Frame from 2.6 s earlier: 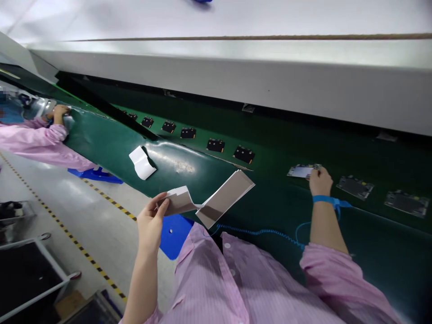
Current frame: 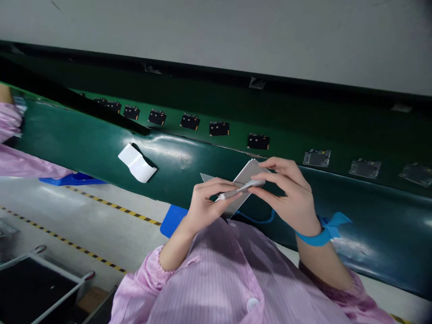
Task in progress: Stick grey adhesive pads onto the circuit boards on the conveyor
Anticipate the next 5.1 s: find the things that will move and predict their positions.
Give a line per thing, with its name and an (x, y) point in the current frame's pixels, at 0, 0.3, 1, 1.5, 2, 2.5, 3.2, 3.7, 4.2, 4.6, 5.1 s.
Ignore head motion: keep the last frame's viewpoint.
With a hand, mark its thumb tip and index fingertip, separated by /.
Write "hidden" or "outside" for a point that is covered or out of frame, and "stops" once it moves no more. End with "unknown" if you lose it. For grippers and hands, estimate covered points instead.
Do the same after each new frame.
grey adhesive pad sheet: (240, 188) (241, 182) (234, 181) (238, 184) (237, 187) (230, 185) (229, 182) (234, 182) (234, 185) (231, 183) (230, 181)
left hand: (241, 195)/(244, 194) (241, 186)/(241, 186) (232, 184)/(231, 186) (236, 185)/(236, 186) (240, 190)/(242, 191) (227, 186)/(227, 187) (227, 182)/(226, 184) (231, 184)/(232, 186) (237, 186)/(238, 188) (229, 184)/(229, 186) (227, 182)/(228, 185)
right hand: (251, 184)/(250, 183) (260, 177)/(260, 183) (281, 143)/(281, 145) (276, 145)/(274, 147) (245, 182)/(246, 187) (263, 134)/(263, 137) (269, 136)/(270, 138) (251, 157)/(250, 159) (245, 178)/(243, 183) (262, 136)/(263, 139) (263, 135)/(265, 139)

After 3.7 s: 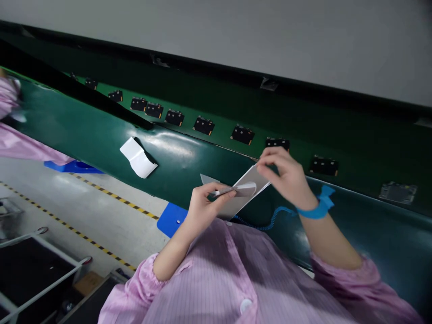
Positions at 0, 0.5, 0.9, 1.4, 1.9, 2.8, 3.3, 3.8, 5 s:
grey adhesive pad sheet: (236, 191) (236, 194) (233, 191) (232, 189) (233, 191) (224, 189) (224, 189) (234, 193) (257, 205)
small black circuit board: (277, 145) (277, 145) (277, 145) (277, 145) (277, 145) (277, 145) (277, 145) (277, 145) (408, 187)
small black circuit board: (242, 135) (242, 135) (242, 135) (242, 135) (242, 135) (242, 135) (242, 135) (320, 149) (382, 182)
left hand: (233, 192)/(234, 195) (239, 195)/(240, 197) (230, 191)/(230, 194) (229, 189)/(229, 192) (232, 192)/(232, 195) (222, 189)/(222, 192) (221, 189)/(221, 192) (231, 195)/(229, 197) (259, 210)/(247, 206)
right hand: (256, 165)/(256, 167) (248, 188)/(246, 193) (269, 141)/(270, 145) (270, 140)/(271, 144) (266, 149)/(265, 151) (252, 135)/(253, 138) (254, 139)/(256, 141) (288, 152)/(307, 147) (398, 183)/(391, 176)

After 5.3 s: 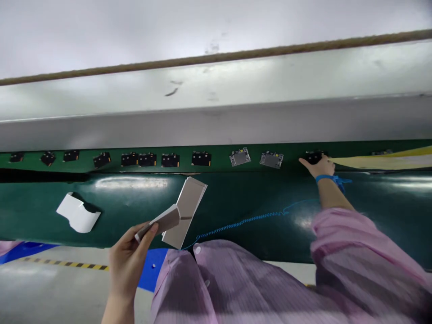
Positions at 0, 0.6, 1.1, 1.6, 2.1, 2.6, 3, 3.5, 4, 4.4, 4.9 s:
grey adhesive pad sheet: (161, 221) (176, 215) (150, 225) (116, 228) (113, 216) (110, 218) (117, 218) (130, 216) (132, 217) (135, 215) (130, 217)
small black circuit board: (315, 157) (324, 156) (324, 156) (324, 156) hidden hidden hidden hidden hidden hidden hidden
small black circuit board: (201, 158) (201, 158) (217, 155) (229, 155) (146, 177) stops
small black circuit board: (170, 160) (170, 160) (170, 160) (170, 160) (210, 157) (192, 162) (136, 178) stops
left hand: (157, 227)/(153, 226) (175, 218)/(169, 218) (145, 231)/(145, 231) (101, 231)/(116, 226) (96, 223)/(115, 217) (97, 229)/(111, 222) (113, 227)/(124, 222) (119, 216)/(130, 224) (118, 218)/(130, 225) (123, 214)/(131, 226) (127, 218)/(136, 226)

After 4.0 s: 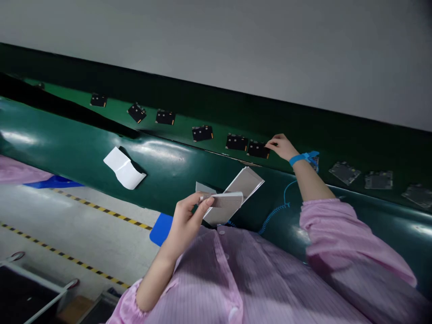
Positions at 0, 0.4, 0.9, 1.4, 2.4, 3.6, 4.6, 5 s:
small black circuit board: (258, 150) (258, 150) (258, 150) (258, 150) (296, 157) (371, 183) stops
small black circuit board: (236, 142) (236, 142) (236, 142) (236, 142) (236, 142) hidden (335, 175) (335, 175)
small black circuit board: (202, 133) (202, 133) (202, 133) (202, 133) (202, 133) (202, 133) (283, 155) (299, 164)
left hand: (212, 198)/(215, 207) (217, 196)/(218, 208) (228, 202)/(229, 211) (218, 199)/(218, 212) (215, 197)/(213, 209) (216, 200)/(217, 208) (210, 204)/(209, 213) (220, 207)/(219, 218)
right hand: (265, 145)/(266, 148) (265, 143)/(269, 140) (224, 198)/(226, 201) (260, 147)/(262, 151) (280, 160)/(296, 156) unknown

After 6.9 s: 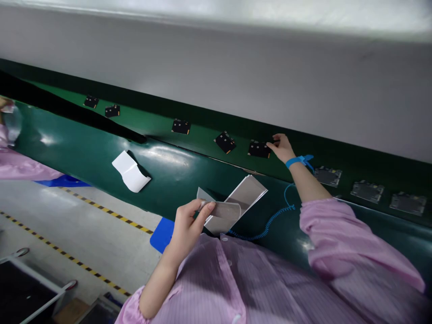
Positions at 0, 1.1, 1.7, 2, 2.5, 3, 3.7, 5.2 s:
grey adhesive pad sheet: (221, 212) (254, 265) (246, 251) (242, 240) (228, 220) (237, 213) (236, 221) (200, 215)
small black circuit board: (225, 142) (225, 142) (225, 142) (225, 142) (225, 142) (225, 142) (225, 142) (307, 154)
left hand: (212, 202)/(210, 217) (264, 280)/(258, 271) (253, 256)/(248, 258) (248, 243)/(246, 247) (233, 217)/(230, 222) (240, 212)/(236, 218) (240, 221)/(238, 225) (201, 211)/(202, 216)

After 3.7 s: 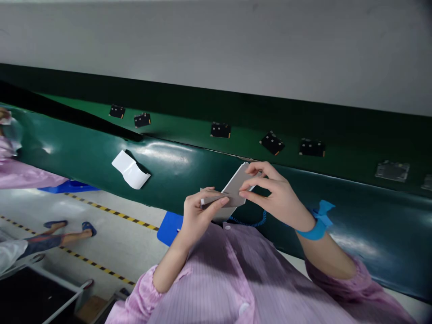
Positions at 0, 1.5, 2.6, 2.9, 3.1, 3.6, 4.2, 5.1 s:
grey adhesive pad sheet: (224, 199) (193, 199) (226, 200) (236, 203) (240, 205) (210, 216) (208, 215) (173, 196)
small black circuit board: (312, 148) (312, 148) (371, 164) (382, 167) (389, 176) stops
small black circuit board: (272, 143) (293, 137) (334, 157) stops
small black circuit board: (220, 131) (220, 131) (220, 131) (220, 131) (220, 131) (283, 133) (264, 147) (264, 147)
left hand: (227, 198)/(227, 203) (194, 195)/(196, 200) (229, 198)/(223, 198) (240, 200)/(233, 200) (243, 203)/(237, 205) (212, 212)/(211, 218) (211, 213)/(212, 218) (172, 192)/(176, 195)
right hand: (241, 190)/(242, 195) (279, 133)/(291, 130) (360, 158)/(356, 158) (388, 159)/(388, 159) (287, 140)/(297, 141) (274, 137)/(278, 129) (227, 204)/(227, 202) (181, 184)/(187, 188)

